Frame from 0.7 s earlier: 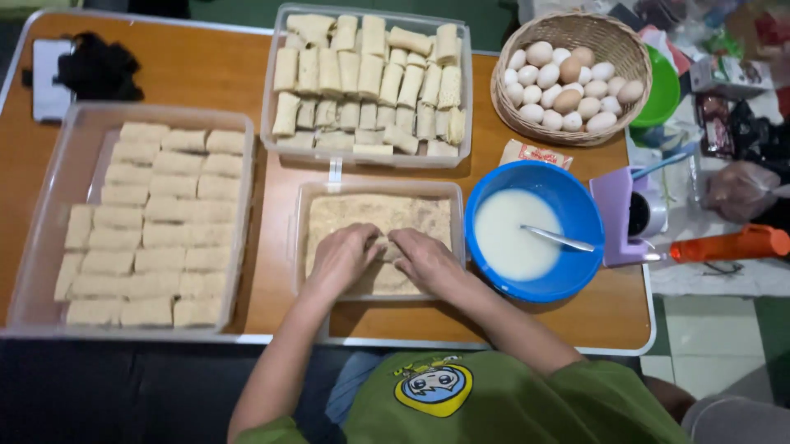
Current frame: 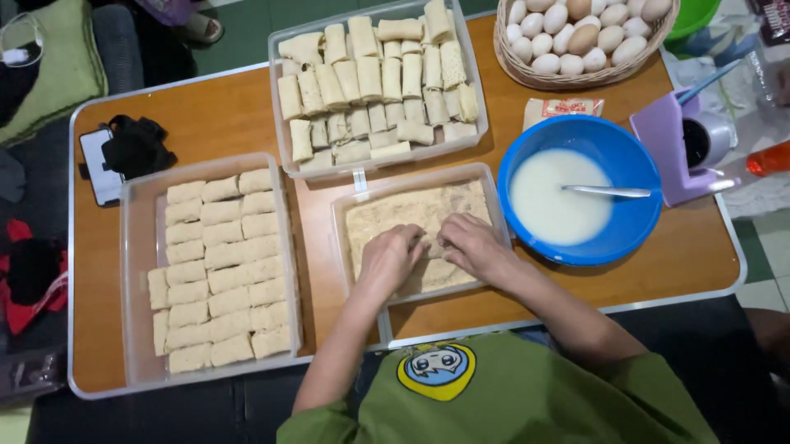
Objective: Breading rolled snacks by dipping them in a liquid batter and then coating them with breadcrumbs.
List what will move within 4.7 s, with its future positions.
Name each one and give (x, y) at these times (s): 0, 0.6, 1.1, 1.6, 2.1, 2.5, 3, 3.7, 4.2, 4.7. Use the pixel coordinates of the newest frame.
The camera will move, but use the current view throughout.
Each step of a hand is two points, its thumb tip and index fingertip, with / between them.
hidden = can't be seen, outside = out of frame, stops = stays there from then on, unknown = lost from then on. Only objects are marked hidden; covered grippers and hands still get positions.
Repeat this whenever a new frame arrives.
breadcrumb-coated rolled snack: (432, 247) (434, 244) (434, 249) (419, 225) stops
left hand: (425, 245)/(419, 237) (430, 250)/(424, 233) (427, 258)/(420, 240) (414, 230)/(412, 216) (404, 220)/(404, 217) (407, 219)/(407, 215) (406, 214)/(405, 213) stops
right hand: (445, 257)/(444, 240) (443, 259)/(439, 235) (440, 259)/(434, 234) (428, 237)/(423, 210) (425, 238)/(417, 213) (425, 230)/(418, 213) (424, 220)/(415, 204) (427, 231)/(416, 206) (425, 227)/(415, 205) (424, 224)/(415, 213)

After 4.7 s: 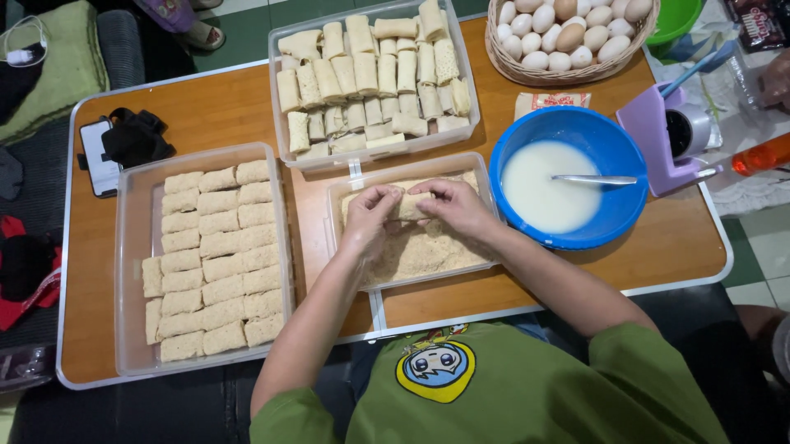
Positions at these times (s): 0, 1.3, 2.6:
left hand: (396, 193)/(399, 193) (405, 208)/(404, 194) (403, 209)/(399, 195)
right hand: (417, 205)/(409, 195) (419, 200)/(408, 194) (424, 187)/(408, 195)

